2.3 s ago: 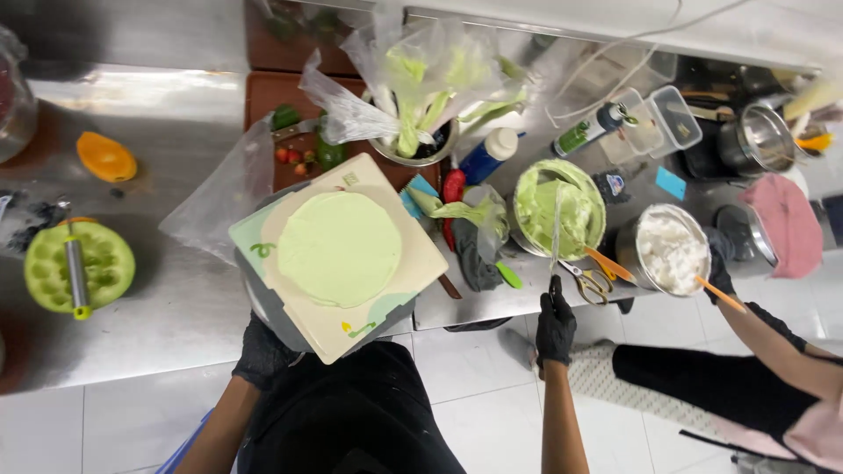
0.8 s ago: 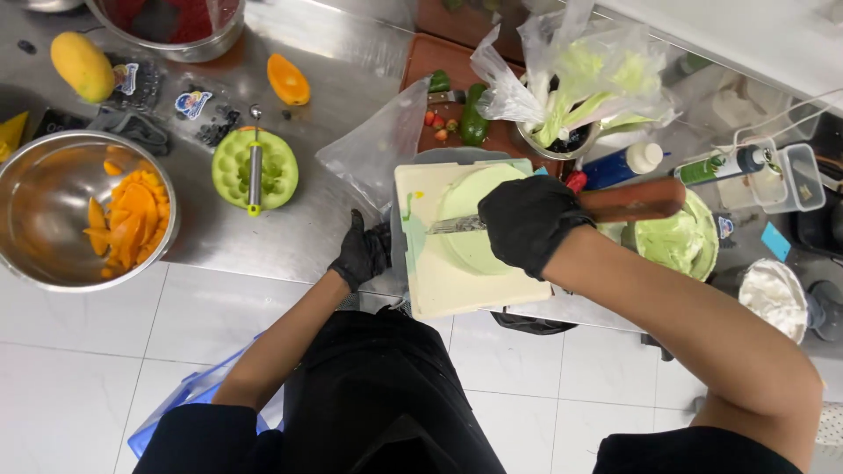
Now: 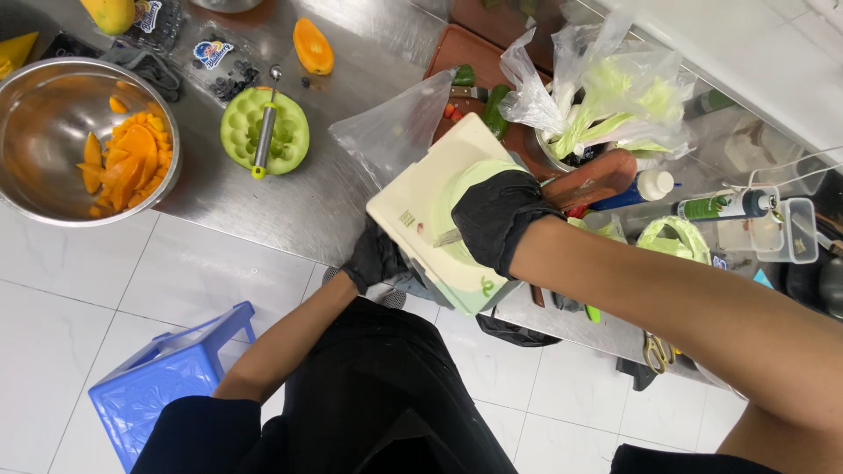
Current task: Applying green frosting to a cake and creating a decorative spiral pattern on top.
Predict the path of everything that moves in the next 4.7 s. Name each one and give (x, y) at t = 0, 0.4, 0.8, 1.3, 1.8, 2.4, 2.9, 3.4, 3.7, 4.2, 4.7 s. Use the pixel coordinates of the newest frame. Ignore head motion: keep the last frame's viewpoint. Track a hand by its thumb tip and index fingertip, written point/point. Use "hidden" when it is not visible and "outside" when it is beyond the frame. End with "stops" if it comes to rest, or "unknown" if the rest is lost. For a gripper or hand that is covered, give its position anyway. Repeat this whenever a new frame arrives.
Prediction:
green frosted cake on square board: (468, 211) (475, 207) (482, 217) (477, 219) (473, 216) (485, 213) (482, 219) (478, 213) (481, 212) (486, 214) (476, 215)
long wooden-handled icing spatula: (533, 200) (550, 206) (559, 219) (556, 221) (556, 220) (560, 221) (557, 233) (547, 236) (552, 234) (559, 235) (550, 237)
left hand: (373, 213)/(411, 217) (375, 214)/(417, 225) (369, 201)/(405, 216) (357, 184)/(404, 195) (368, 201)/(408, 207) (359, 189)/(407, 203) (351, 188)/(392, 194) (363, 190)/(409, 204) (364, 197)/(407, 204) (368, 207)/(411, 219) (342, 180)/(395, 189)
right hand: (478, 229)/(483, 220) (494, 233)/(497, 225) (506, 243)/(507, 239) (495, 243)/(500, 241) (498, 239)/(504, 236) (538, 267)/(520, 247) (504, 245)/(511, 243) (501, 249)/(506, 245) (506, 247)/(512, 243) (510, 250)/(515, 247) (497, 265)/(502, 251)

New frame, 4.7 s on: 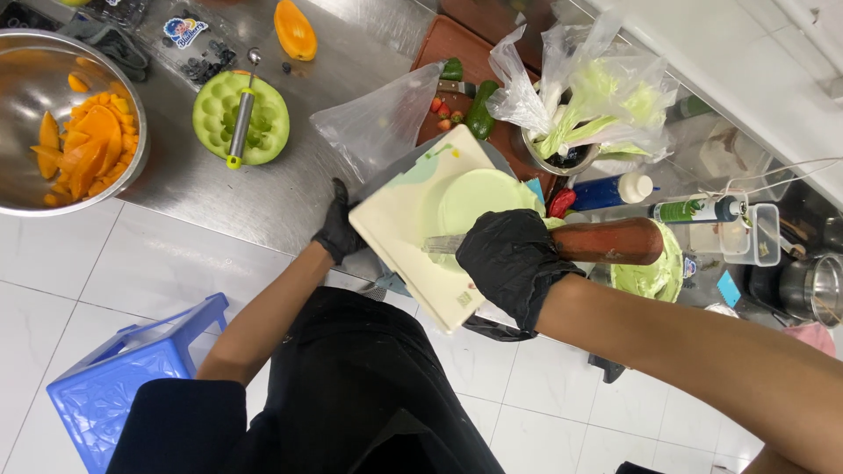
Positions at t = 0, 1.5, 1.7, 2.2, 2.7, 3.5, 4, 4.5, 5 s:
long wooden-handled icing spatula: (543, 242) (543, 247) (535, 242) (534, 246) (539, 250) (530, 248) (587, 255) (532, 303) (520, 295)
left hand: (327, 175)/(382, 186) (338, 175)/(387, 186) (345, 177)/(390, 187) (350, 191)/(390, 210) (339, 179)/(385, 197) (349, 181)/(396, 199) (328, 175)/(375, 185) (323, 178)/(370, 193) (329, 180)/(362, 201)
right hand: (489, 269)/(495, 254) (499, 260)/(504, 253) (490, 263)/(493, 254) (492, 263)/(493, 258) (495, 268)/(499, 260) (490, 266)/(493, 256) (552, 277)/(524, 253) (526, 326)/(532, 314) (512, 313)/(517, 309)

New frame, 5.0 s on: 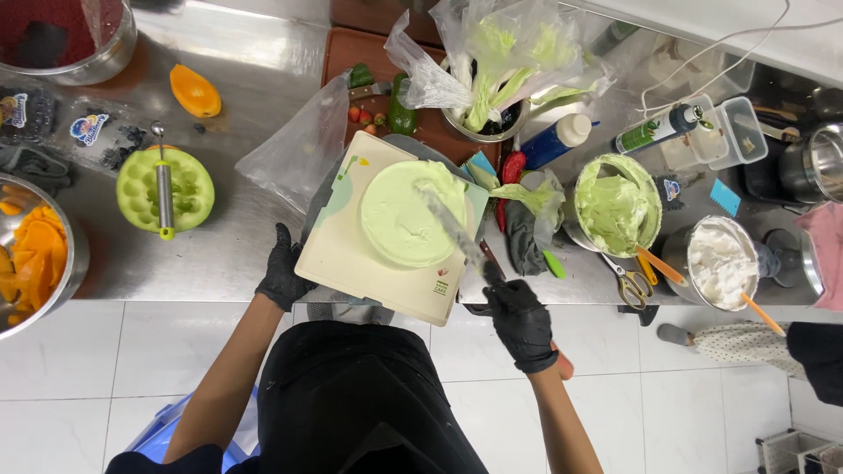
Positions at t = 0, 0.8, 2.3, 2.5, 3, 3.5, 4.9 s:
green frosted cake on square board: (408, 217) (401, 218) (468, 209) (471, 205) (436, 202) (418, 201) (441, 223)
long wooden-handled icing spatula: (491, 274) (478, 269) (599, 259) (595, 250) (573, 318) (627, 202) (631, 219)
left hand: (280, 224)/(323, 232) (278, 231)/(324, 234) (400, 279)/(396, 248) (392, 306)/(392, 279) (332, 331)/(339, 313) (332, 327)/(338, 315) (288, 258)/(322, 258)
right hand: (488, 294)/(492, 288) (486, 291)/(485, 278) (578, 275)/(594, 260) (581, 262)/(589, 253) (548, 333)/(570, 321) (608, 223)/(620, 206) (523, 255)/(528, 253)

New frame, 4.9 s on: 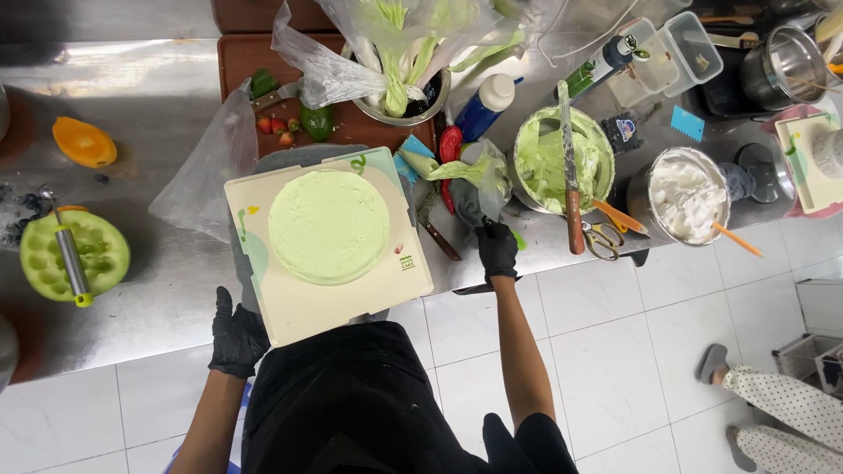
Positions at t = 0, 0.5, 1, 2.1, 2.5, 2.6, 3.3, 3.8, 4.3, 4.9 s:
dark grey cloth: (474, 211) (490, 231) (503, 262) (399, 315) (385, 375) (377, 379) (353, 358) (387, 376) (370, 363) (314, 390)
small green-handled spatula: (518, 240) (518, 240) (518, 240) (518, 240) (518, 240) (518, 240) (518, 240) (380, 392) (393, 358) (409, 277)
left hand: (218, 289)/(261, 279) (278, 295)/(296, 284) (314, 313)/(331, 310) (360, 315)/(369, 312) (355, 345)/(374, 350) (350, 343)/(372, 356) (357, 366)/(357, 344) (374, 362)/(384, 340) (369, 371)/(375, 348) (313, 379)/(332, 370)
right hand: (479, 229)/(485, 225) (543, 237)/(526, 217) (549, 264)/(535, 251) (397, 307)/(397, 293) (425, 351)/(417, 337) (399, 364)/(399, 349) (386, 400)/(386, 399) (382, 400)/(388, 395) (389, 378)/(393, 376) (406, 309)/(413, 288)

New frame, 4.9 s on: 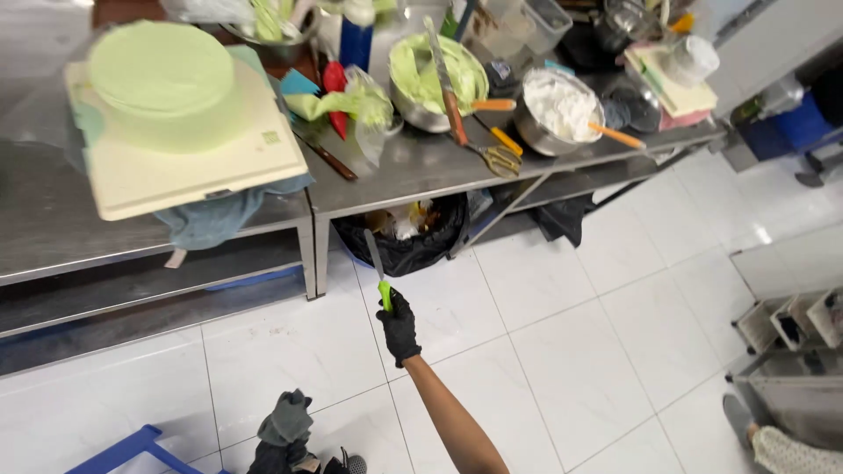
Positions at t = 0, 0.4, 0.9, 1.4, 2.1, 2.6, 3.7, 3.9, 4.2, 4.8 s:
green frosted cake on square board: (171, 95) (171, 95) (171, 95) (171, 95) (171, 95) (220, 80) (210, 65) (189, 31) (212, 63) (199, 60)
dark grey cloth: (286, 419) (201, 346) (127, 213) (86, 137) (68, 132) stops
small green-handled spatula: (379, 274) (342, 135) hidden hidden hidden hidden hidden hidden hidden hidden
blue serrated cake scraper: (298, 86) (298, 86) (298, 86) outside outside outside outside outside outside outside
left hand: (286, 407)/(308, 394) (195, 358)/(221, 351) (170, 255)/(162, 239) (111, 191)/(95, 199) (111, 214)/(165, 198) (128, 191)/(175, 181) (171, 197)/(216, 184) (111, 172)/(150, 143) (217, 203)/(264, 196) (145, 183)/(196, 164)
right hand: (380, 310)/(386, 286) (361, 187)/(362, 174) (347, 166)/(346, 154) (343, 56)/(353, 49) (387, 27)/(400, 4) (419, 94)/(397, 97) (322, 117)/(329, 110) (322, 127)/(330, 123) (313, 127)/(317, 124) (312, 134)/(318, 137)

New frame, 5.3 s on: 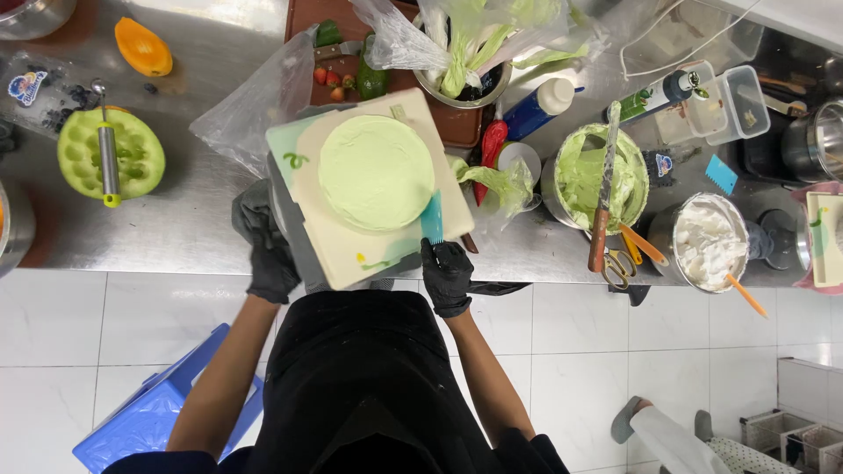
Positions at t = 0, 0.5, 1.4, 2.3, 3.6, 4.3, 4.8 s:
green frosted cake on square board: (375, 176) (364, 178) (378, 179) (382, 184) (381, 187) (367, 184) (377, 193)
blue serrated cake scraper: (432, 220) (423, 223) (434, 222) (437, 226) (434, 229) (425, 226) (464, 225)
left hand: (258, 228)/(303, 213) (247, 216)/(295, 200) (260, 218)/(296, 204) (279, 225)/(307, 208) (294, 234)/(317, 218) (313, 239)/(339, 231) (345, 257)/(347, 239)
right hand: (426, 244)/(430, 250) (417, 249)/(420, 252) (427, 246)/(430, 251) (428, 250)/(431, 255) (426, 253)/(428, 259) (419, 251)/(423, 257) (456, 252)/(461, 251)

